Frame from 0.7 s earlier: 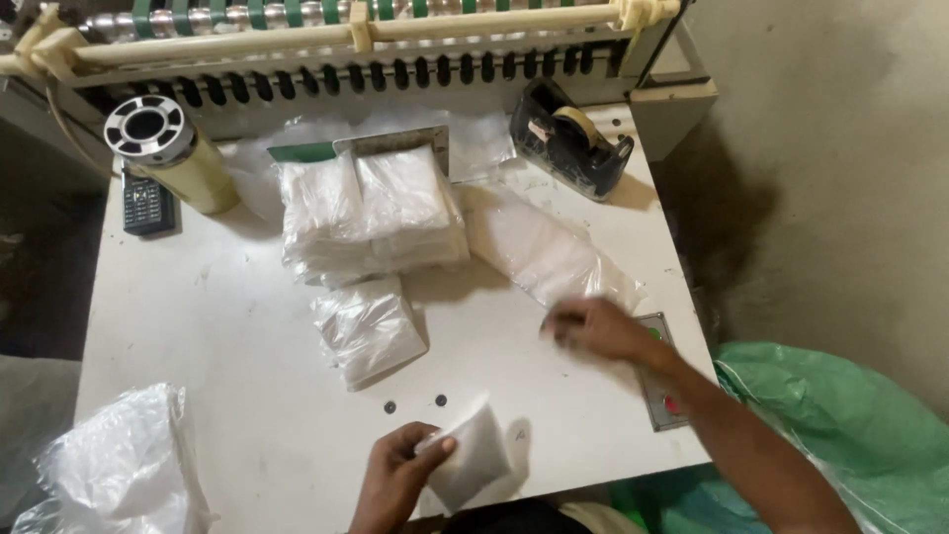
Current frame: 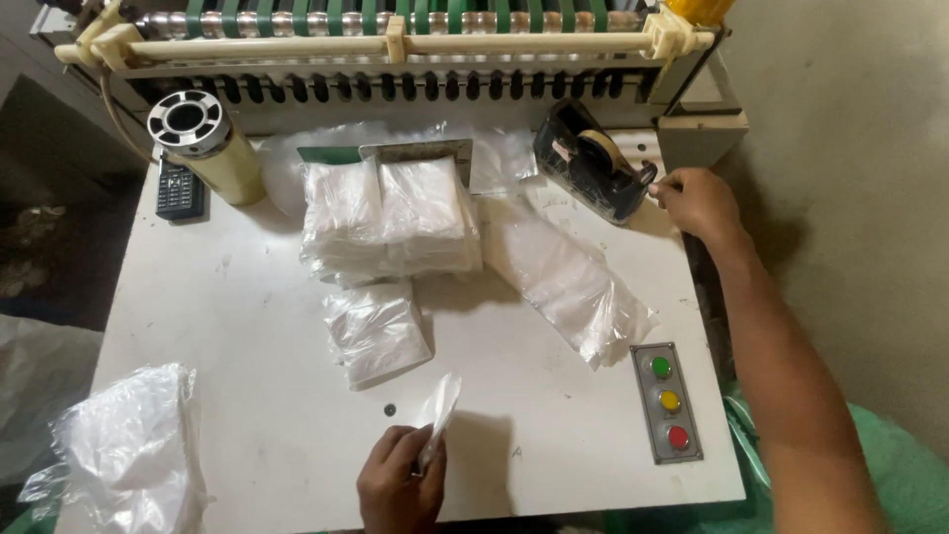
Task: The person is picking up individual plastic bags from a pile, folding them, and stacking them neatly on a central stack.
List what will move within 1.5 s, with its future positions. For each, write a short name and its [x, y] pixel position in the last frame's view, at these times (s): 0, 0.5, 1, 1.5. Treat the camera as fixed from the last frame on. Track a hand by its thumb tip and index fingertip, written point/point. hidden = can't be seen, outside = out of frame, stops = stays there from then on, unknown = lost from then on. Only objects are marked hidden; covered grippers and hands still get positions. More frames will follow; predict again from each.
folded clear plastic bag packet: [437, 417] [462, 418] [402, 342] [382, 316]
left hand: [440, 436]/[434, 429] [483, 438]/[485, 444] [371, 417]/[373, 396] [405, 429]/[407, 431]
right hand: [651, 187]/[659, 200] [493, 419]/[508, 426] [426, 364]/[412, 339] [545, 253]/[561, 212]

